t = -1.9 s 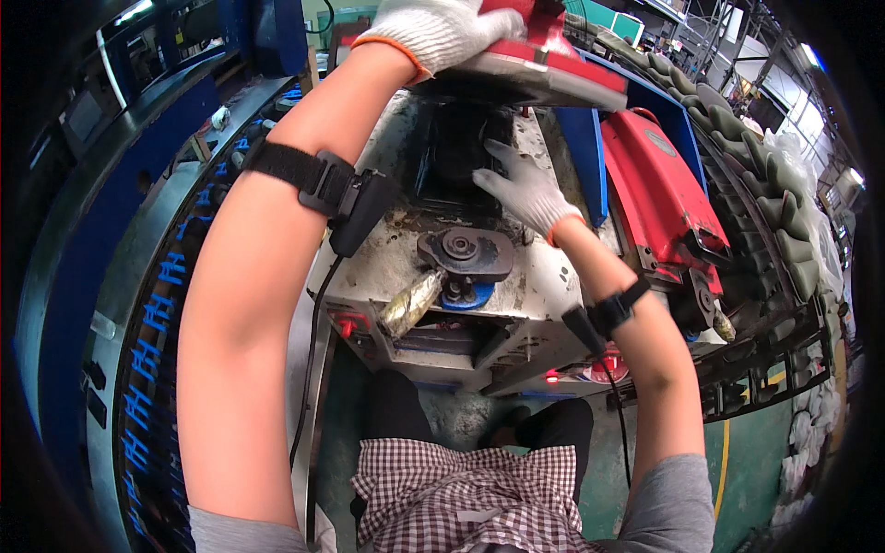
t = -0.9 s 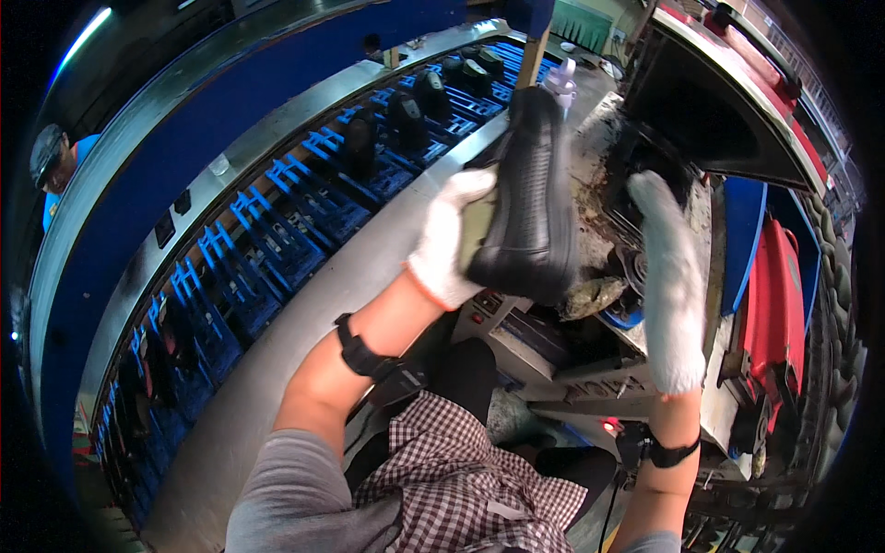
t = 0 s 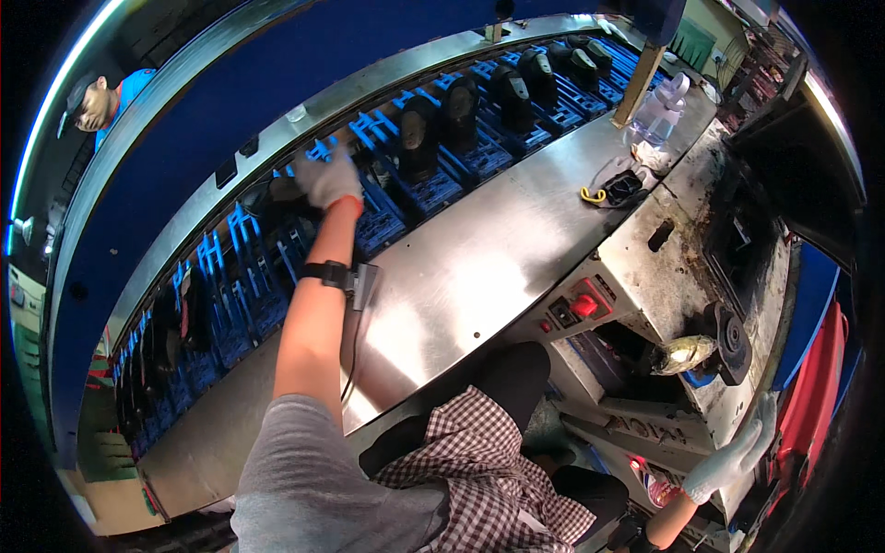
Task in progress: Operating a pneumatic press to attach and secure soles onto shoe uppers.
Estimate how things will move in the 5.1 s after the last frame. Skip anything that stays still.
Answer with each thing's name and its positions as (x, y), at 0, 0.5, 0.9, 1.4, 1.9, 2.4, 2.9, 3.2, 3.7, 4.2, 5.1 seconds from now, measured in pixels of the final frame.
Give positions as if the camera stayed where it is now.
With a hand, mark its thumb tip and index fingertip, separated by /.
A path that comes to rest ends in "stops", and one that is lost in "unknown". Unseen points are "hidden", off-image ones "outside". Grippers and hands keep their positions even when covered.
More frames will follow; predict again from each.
red press lid with black handle: (809, 152) (809, 152) (809, 152) (809, 152) (809, 152) (825, 212) (753, 278) (748, 279) (741, 290) (747, 288) (741, 245)
red press lid with black handle: (813, 394) (813, 394) (813, 394) (813, 394) (813, 394) (813, 394) (813, 394) (813, 394) (813, 394) (813, 394) (822, 428)
cam lock lever with taped handle: (684, 354) (684, 354) (684, 354) (684, 354) (684, 354) (684, 354) (684, 354) (680, 363) (728, 403) stops
black shoe on green last: (288, 198) (332, 209) (336, 200) (743, 239) (737, 240) (771, 256) hidden hidden hidden hidden hidden
left hand: (341, 141)/(303, 149) (323, 175)/(322, 192) (309, 211)/(338, 190) (715, 180)/(720, 183) unknown
right hand: (763, 424)/(772, 401) (743, 434)/(754, 411) (746, 403)/(758, 373) (774, 249)/(741, 214) (718, 216)/(751, 208) (769, 334)/(765, 317) (657, 352)/(633, 309) (690, 361)/(669, 340) (738, 419)/(723, 403) (765, 518)/(766, 515) (764, 517)/(770, 502)

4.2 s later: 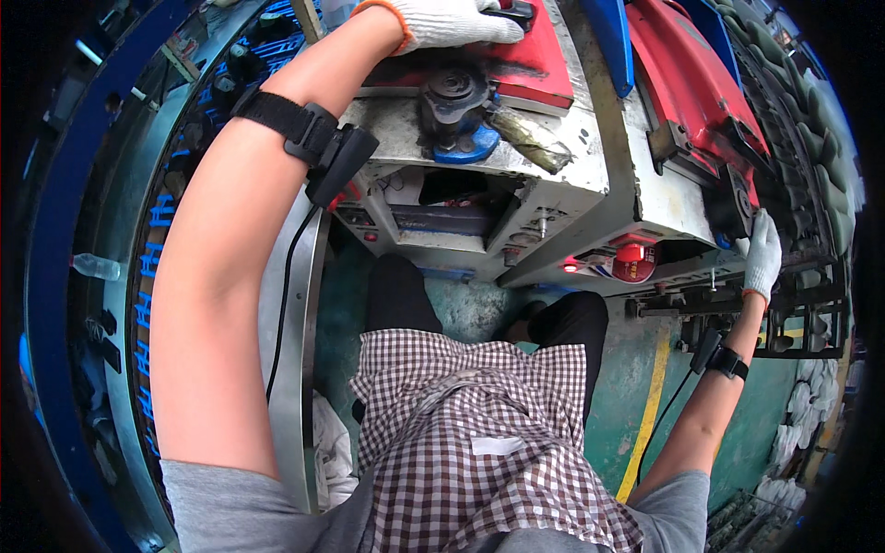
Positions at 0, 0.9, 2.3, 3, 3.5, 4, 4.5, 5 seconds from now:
red press lid with black handle: (491, 44) (447, 22) stops
red press lid with black handle: (696, 86) (730, 90) outside stops
cam lock lever with taped handle: (759, 228) (732, 248) stops
black shoe on green last: hidden hidden (253, 226) (166, 228) (186, 171) hidden hidden hidden
left hand: (512, 32)/(482, 29) (757, 141)/(778, 103) (251, 283)/(312, 186) (169, 238)/(151, 245) (443, 227)/(442, 219) (473, 197)/(465, 177) (474, 187)/(465, 171) (475, 190)/(467, 175)
right hand: (762, 213)/(760, 210) (753, 211)/(746, 194) (502, 260)/(446, 159) (652, 164)/(646, 139) (592, 141)/(588, 123) (593, 148)/(590, 129) (606, 150)/(605, 129) (607, 148)/(608, 130)

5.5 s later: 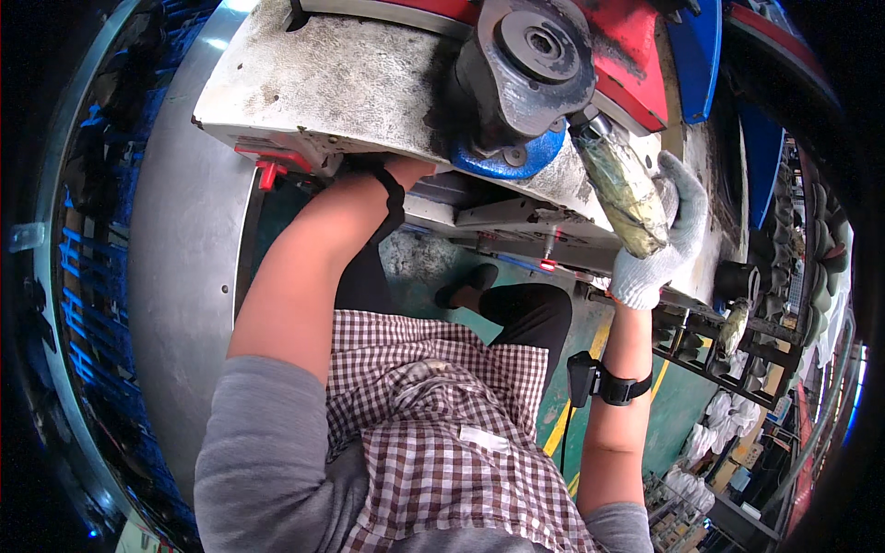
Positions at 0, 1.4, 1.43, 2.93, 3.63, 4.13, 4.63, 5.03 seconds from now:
black shoe on green last: hidden hidden hidden hidden (63, 320) (82, 286) (89, 288) hidden
left hand: (446, 151)/(440, 130) (476, 140)/(471, 127) (473, 143)/(468, 130) (467, 153)/(466, 136) (100, 259)/(92, 242) (66, 250)/(81, 236) (85, 313)/(95, 269) (438, 500)/(498, 140)
right hand: (662, 183)/(666, 156) (658, 184)/(670, 160) (659, 184)/(669, 160) (645, 181)/(656, 153) (673, 159)/(674, 136) (663, 169)/(645, 133) (645, 166)/(642, 136) (626, 474)/(776, 268)

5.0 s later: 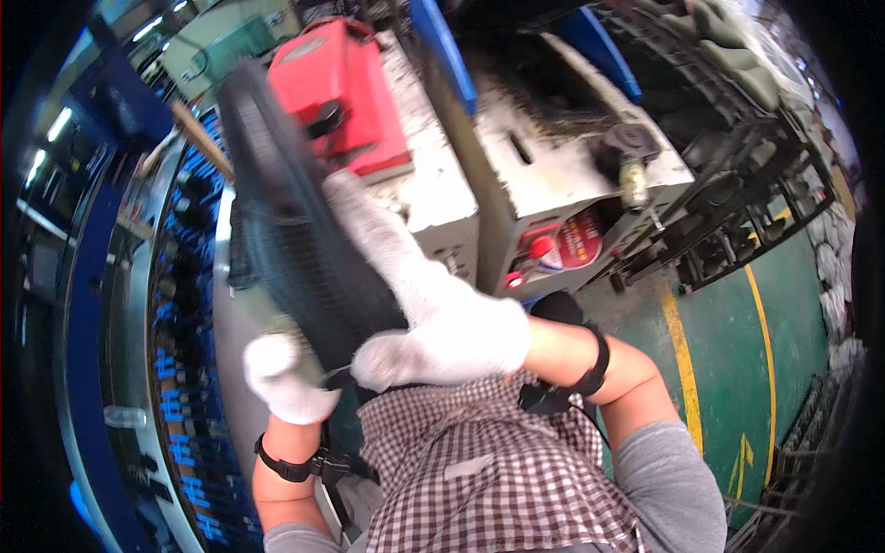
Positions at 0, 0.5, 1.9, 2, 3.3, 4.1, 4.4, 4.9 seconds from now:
red press lid with black handle: outside outside (538, 51) stops
cam lock lever with taped handle: (633, 180) (633, 180) (641, 180) (645, 181) (672, 163) stops
black shoe on green last: (297, 235) (575, 66) hidden hidden hidden hidden hidden hidden
left hand: (279, 346)/(286, 251) outside (575, 102)/(595, 70) (573, 105)/(594, 73) (344, 136)/(318, 135) (334, 123)/(315, 127) stops
right hand: (370, 327)/(353, 186) (572, 51)/(565, 38) (631, 206)/(629, 184) (638, 205)/(636, 183) (591, 94)/(596, 84) stops

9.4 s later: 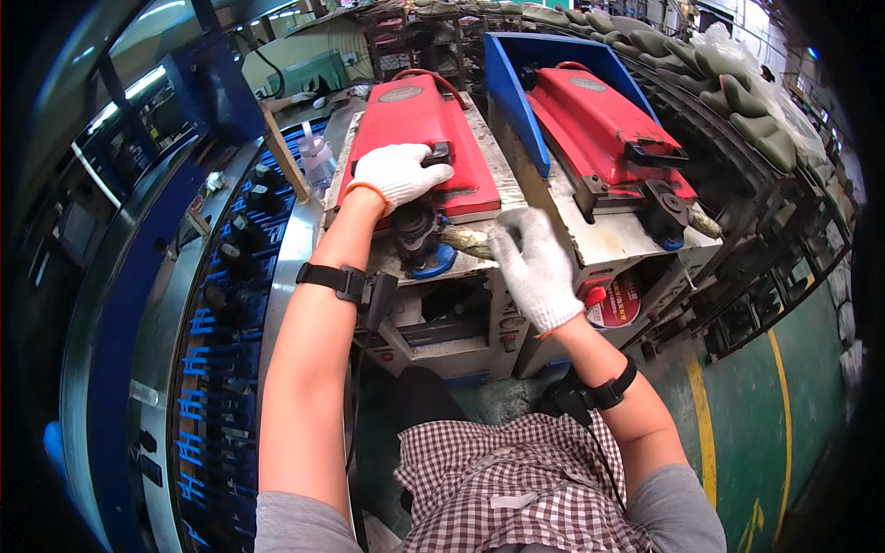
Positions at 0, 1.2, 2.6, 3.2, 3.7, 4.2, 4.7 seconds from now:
red press lid with black handle: (412, 142) (396, 68) (382, 71) stops
cam lock lever with taped handle: (470, 242) (382, 281) stops
black shoe on green last: hidden (394, 151) (229, 333) (223, 356) (223, 356) hidden hidden
black shoe on green last: hidden hidden (190, 428) (178, 452) (213, 415) (261, 244) (405, 144)
left hand: (447, 173)/(424, 169) (386, 54)/(368, 19) (211, 317)/(208, 322) (153, 447)/(175, 451) (192, 400)/(206, 394) (226, 288)/(264, 251) (306, 90)/(265, 56)
right hand: (491, 236)/(497, 224) (427, 189)/(420, 165) (510, 158)/(500, 141) (504, 186)/(493, 180) (491, 205)/(478, 192) (303, 251)/(308, 232) (399, 133)/(413, 121)

